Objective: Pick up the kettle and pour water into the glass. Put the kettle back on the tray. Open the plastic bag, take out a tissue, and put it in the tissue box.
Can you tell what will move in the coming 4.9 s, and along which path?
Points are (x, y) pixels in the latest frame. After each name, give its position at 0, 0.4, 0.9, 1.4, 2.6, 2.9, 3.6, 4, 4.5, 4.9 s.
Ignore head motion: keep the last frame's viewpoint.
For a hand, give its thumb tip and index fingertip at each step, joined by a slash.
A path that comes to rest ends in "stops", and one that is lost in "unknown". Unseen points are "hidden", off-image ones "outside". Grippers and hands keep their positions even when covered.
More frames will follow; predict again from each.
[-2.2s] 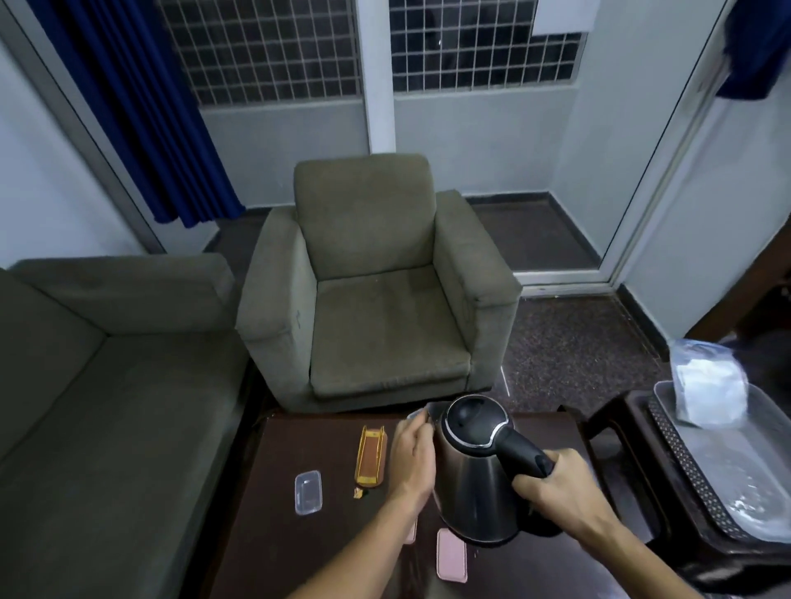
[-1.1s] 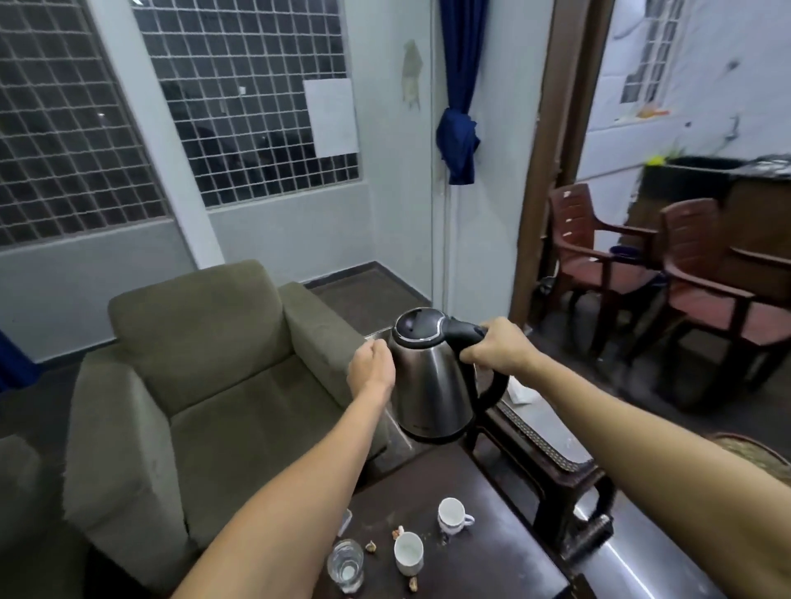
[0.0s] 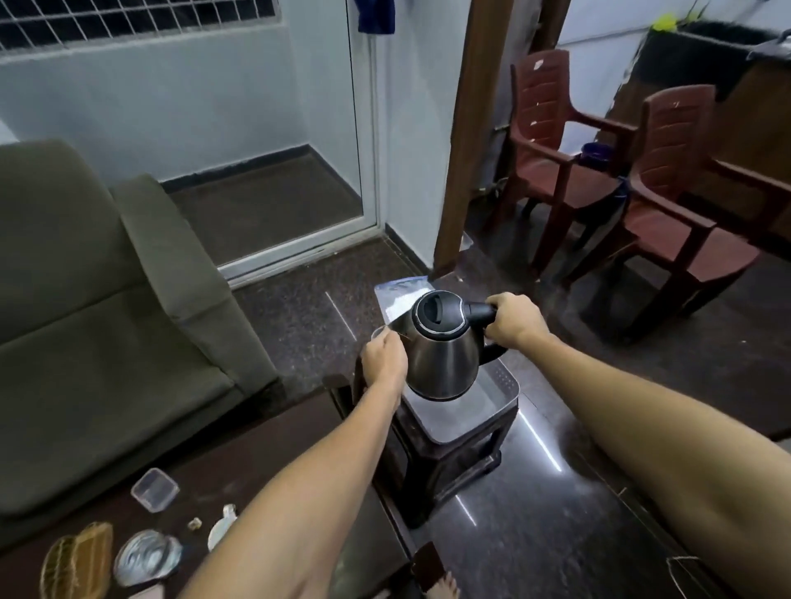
steel electric kettle with black handle: (441, 348) (454, 362) (457, 369) (458, 371) (453, 365) stops
clear zip bag with blue seal: (402, 298) (402, 298) (402, 298) (402, 298) (412, 320) (410, 320) (365, 275) (224, 240) outside outside
white paper tissue: (407, 304) (407, 304) (407, 304) (407, 304) (418, 325) (414, 324) (367, 280) (222, 253) outside outside
left hand: (389, 336)/(403, 331) (419, 357)/(430, 345) (425, 372)/(435, 351) (420, 369)/(435, 368) (380, 292)/(380, 301) (380, 286)/(385, 288) (341, 232)/(345, 238) (150, 140)/(162, 152) outside unknown
right hand: (492, 332)/(484, 323) (502, 352)/(492, 345) (501, 361)/(492, 356) (497, 366)/(491, 357) (402, 290)/(393, 276) (393, 286)/(385, 277) (352, 231)/(354, 238) (171, 139)/(182, 156) outside outside

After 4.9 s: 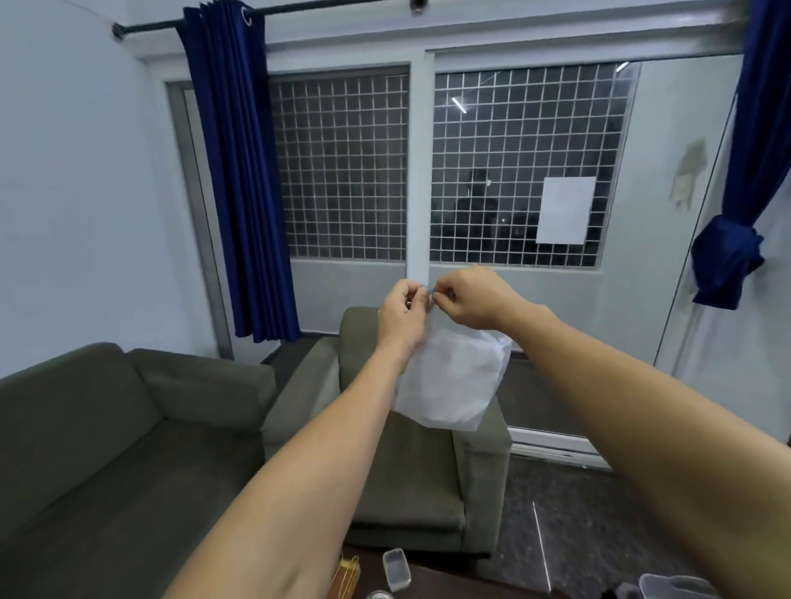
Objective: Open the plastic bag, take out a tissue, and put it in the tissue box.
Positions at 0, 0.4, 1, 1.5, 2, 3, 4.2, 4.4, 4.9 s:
clear zip bag with blue seal: (451, 367) (408, 368) (368, 362) (393, 383) (389, 406) (371, 447) (367, 459) (374, 446) (389, 441)
white paper tissue: (452, 377) (416, 378) (382, 375) (407, 390) (396, 418) (375, 455) (368, 463) (375, 446) (389, 437)
left hand: (422, 291)/(427, 301) (388, 296)/(394, 302) (359, 303)/(361, 308) (369, 334)/(370, 342) (402, 373)/(395, 383) (402, 396)/(394, 408) (394, 414)/(385, 421) (374, 387)/(376, 408) (374, 419)/(379, 430)
right hand: (442, 298)/(449, 310) (409, 302)/(412, 312) (417, 326)/(422, 331) (436, 332)/(436, 338) (403, 364)/(398, 369) (407, 430)/(420, 426) (402, 445)/(406, 449) (409, 437)/(408, 434) (403, 433)/(401, 427)

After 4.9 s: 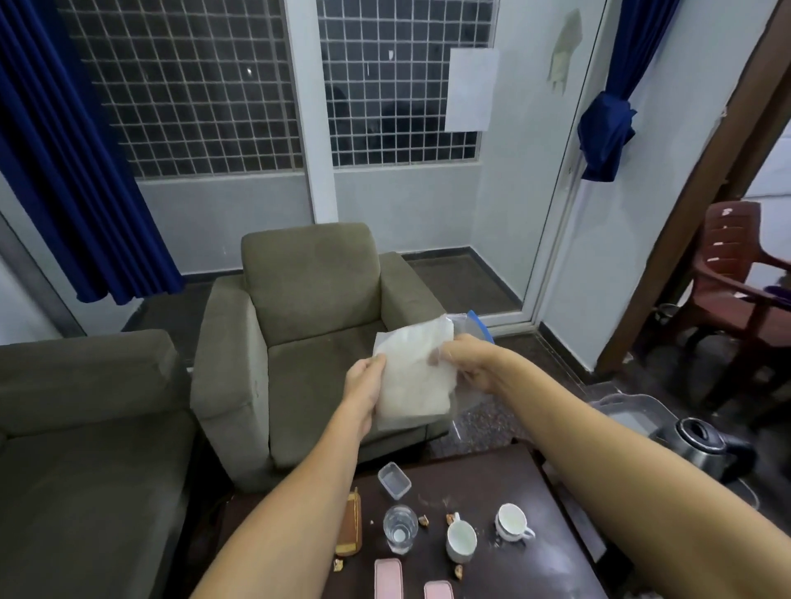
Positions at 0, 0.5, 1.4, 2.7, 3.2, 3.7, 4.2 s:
clear zip bag with blue seal: (426, 377) (453, 399) (485, 463) (480, 475) stops
white paper tissue: (415, 372) (498, 370) (533, 417) (423, 355) (384, 345) (385, 314) (391, 328)
left hand: (383, 357)/(390, 367) (402, 395)/(410, 399) (449, 464)/(451, 468) (405, 371)/(404, 370) (354, 360)/(349, 357) (344, 325)/(347, 327) (334, 334)/(344, 319)
right hand: (433, 363)/(427, 358) (517, 357)/(506, 356) (546, 423)/(540, 419) (438, 349)/(430, 347) (415, 338)/(411, 344) (425, 317)/(411, 312) (429, 323)/(419, 318)

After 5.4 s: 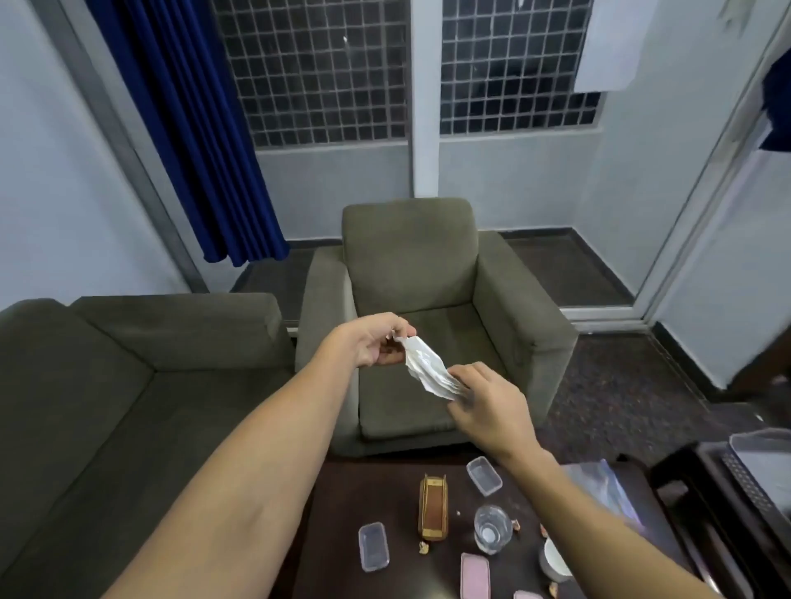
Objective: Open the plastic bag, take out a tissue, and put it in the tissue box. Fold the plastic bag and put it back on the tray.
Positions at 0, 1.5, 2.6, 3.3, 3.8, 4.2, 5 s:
clear zip bag with blue seal: (602, 493) (602, 493) (602, 493) (602, 493) (602, 493) (602, 493) (590, 505)
white paper tissue: (430, 368) (433, 507) (432, 506) (446, 491) stops
left hand: (403, 343)/(415, 336) (434, 477)/(435, 476) (422, 467)/(421, 468) (508, 453)/(514, 453) (552, 429)/(551, 425) (590, 450)/(586, 446) (588, 487)/(587, 486)
right hand: (454, 405)/(448, 377) (433, 539)/(432, 538) (456, 481)/(452, 489) (540, 458)/(534, 462) (585, 446)/(574, 444) (641, 475)/(634, 475) (629, 532)/(640, 539)

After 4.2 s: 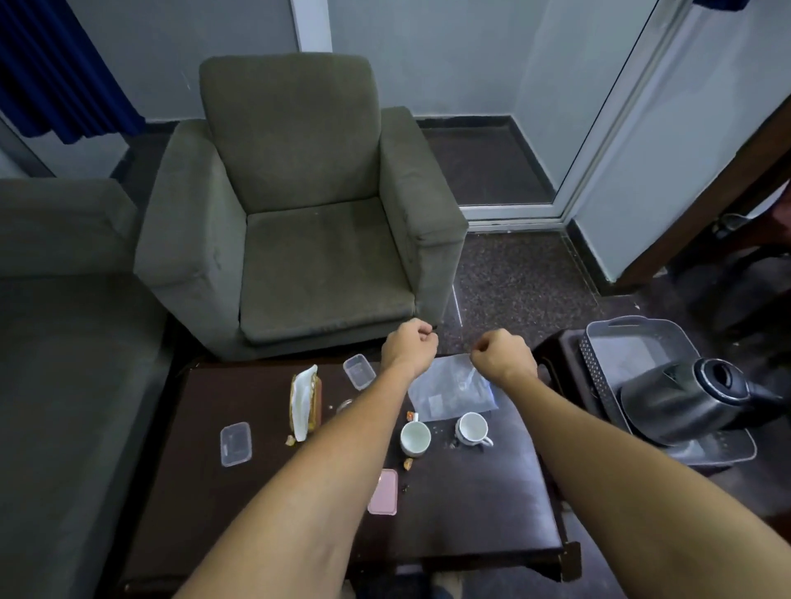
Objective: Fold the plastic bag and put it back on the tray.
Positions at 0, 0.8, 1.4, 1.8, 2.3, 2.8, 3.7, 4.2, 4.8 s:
clear zip bag with blue seal: (452, 388) (458, 383) (457, 310) (448, 267) (468, 207) (435, 198) (461, 129) (487, 175) (623, 231)
left hand: (433, 335)/(433, 332) (451, 368)/(452, 367) (449, 287)/(411, 259) (426, 198)/(401, 206) (430, 106)/(426, 93) (367, 86)/(382, 96) (368, 99)/(380, 99) (380, 132)/(422, 136) (602, 223)/(594, 201)
right hand: (479, 355)/(475, 355) (487, 402)/(495, 406) (489, 282)/(479, 286) (508, 191)/(498, 183) (424, 109)/(463, 114) (510, 73)/(508, 74) (521, 107)/(503, 82) (577, 145)/(555, 139) (704, 221)/(678, 202)

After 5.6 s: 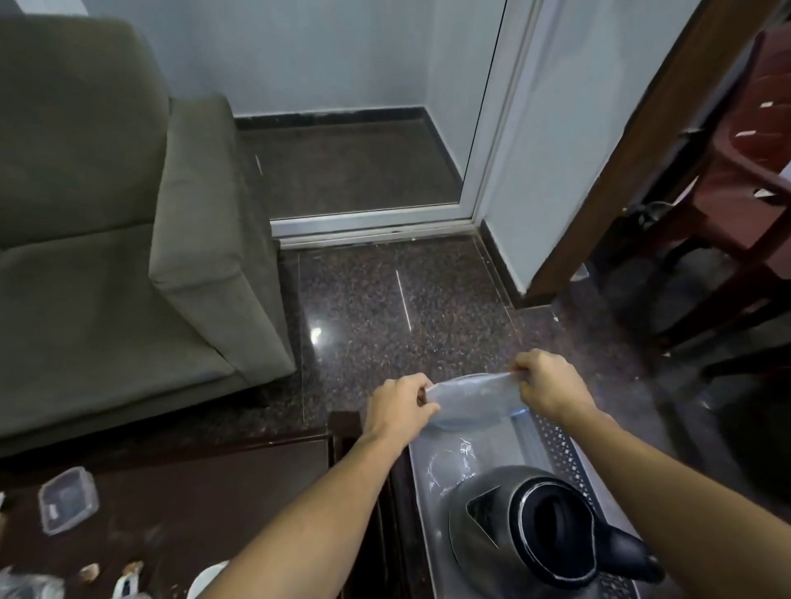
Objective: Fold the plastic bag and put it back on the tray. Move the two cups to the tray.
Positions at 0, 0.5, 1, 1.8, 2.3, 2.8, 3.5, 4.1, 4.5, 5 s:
white ceramic cup: (208, 580) (208, 580) (208, 580) (208, 580) (214, 593) (218, 596) (398, 407) (511, 430) (513, 421) (514, 420)
left hand: (438, 405)/(432, 390) (444, 410)/(430, 367) (446, 411)/(417, 356) (145, 501)/(153, 478) (164, 583)/(187, 554) outside/(210, 578) (395, 442)/(385, 389) (492, 438)/(497, 418) (491, 427)/(499, 409) (476, 429)/(483, 414)
right hand: (531, 386)/(514, 382) (519, 399)/(507, 361) (509, 409)/(502, 340) (201, 504)/(202, 488) outside/(216, 581) outside/(224, 585) (405, 448)/(400, 382) (534, 453)/(502, 411) (525, 439)/(501, 400) (536, 433)/(517, 400)

